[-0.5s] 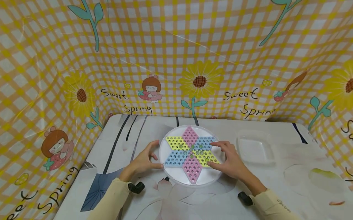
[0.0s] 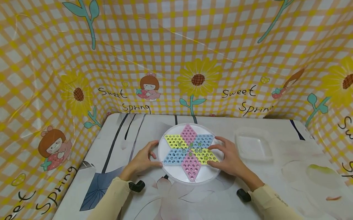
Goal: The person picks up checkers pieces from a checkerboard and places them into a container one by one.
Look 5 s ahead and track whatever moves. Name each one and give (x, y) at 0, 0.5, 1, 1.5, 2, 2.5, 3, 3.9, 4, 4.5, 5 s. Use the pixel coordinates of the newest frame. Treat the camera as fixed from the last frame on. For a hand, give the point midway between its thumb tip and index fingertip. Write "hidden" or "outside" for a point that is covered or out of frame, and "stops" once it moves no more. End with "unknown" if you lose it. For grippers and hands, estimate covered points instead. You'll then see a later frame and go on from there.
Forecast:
yellow glass marble: (206, 157) (206, 157) (206, 156) (207, 155) (209, 150) (213, 143) (225, 136) (254, 136) (257, 137) (261, 139) (261, 139)
right hand: (216, 155) (214, 157) (214, 157) (215, 156) (218, 150) (221, 144) (233, 137) (261, 136) (264, 137) (268, 139) (267, 139)

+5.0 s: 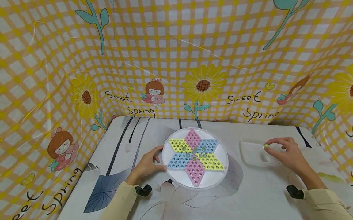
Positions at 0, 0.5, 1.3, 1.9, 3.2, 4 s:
yellow glass marble: (266, 145) (258, 152) hidden hidden hidden hidden
right hand: (272, 145) (271, 141) (272, 140) (266, 134) (232, 127) (217, 135)

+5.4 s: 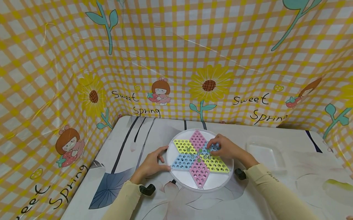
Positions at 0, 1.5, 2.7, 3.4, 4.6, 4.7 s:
green glass marble: (208, 150) (210, 145) (219, 138) (244, 139) (267, 148) (268, 148)
right hand: (217, 151) (220, 144) (228, 138) (253, 140) (274, 148) (274, 148)

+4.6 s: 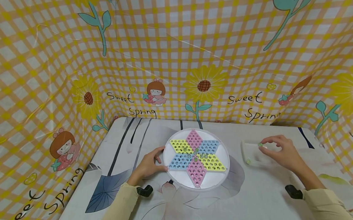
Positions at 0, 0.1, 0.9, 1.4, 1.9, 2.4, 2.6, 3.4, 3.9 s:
green glass marble: (260, 145) (261, 146) (247, 149) stops
right hand: (268, 145) (268, 146) (267, 146) (267, 143) (264, 141) (260, 137) (259, 135) (245, 131) (236, 132)

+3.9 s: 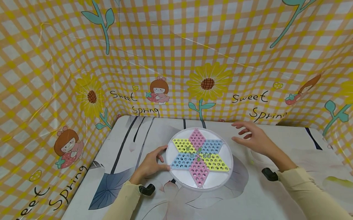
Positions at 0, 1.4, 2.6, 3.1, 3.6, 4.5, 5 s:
bluish clear glass marble: (209, 156) (209, 156) (208, 156) (209, 156) (209, 155) (212, 148) (221, 144)
right hand: (240, 131) (219, 149) (218, 156) (218, 156) (219, 155) (221, 149) (229, 144)

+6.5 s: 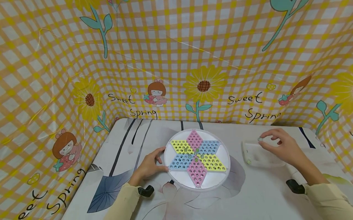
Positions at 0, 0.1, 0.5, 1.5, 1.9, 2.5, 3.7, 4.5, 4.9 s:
bluish clear glass marble: (260, 139) (261, 140) (264, 144) (249, 151) (249, 151) (249, 151) (249, 151) hidden hidden
right hand: (267, 140) (268, 141) (271, 144) (269, 144) (269, 143) (267, 140) (246, 134) (233, 135) (227, 137)

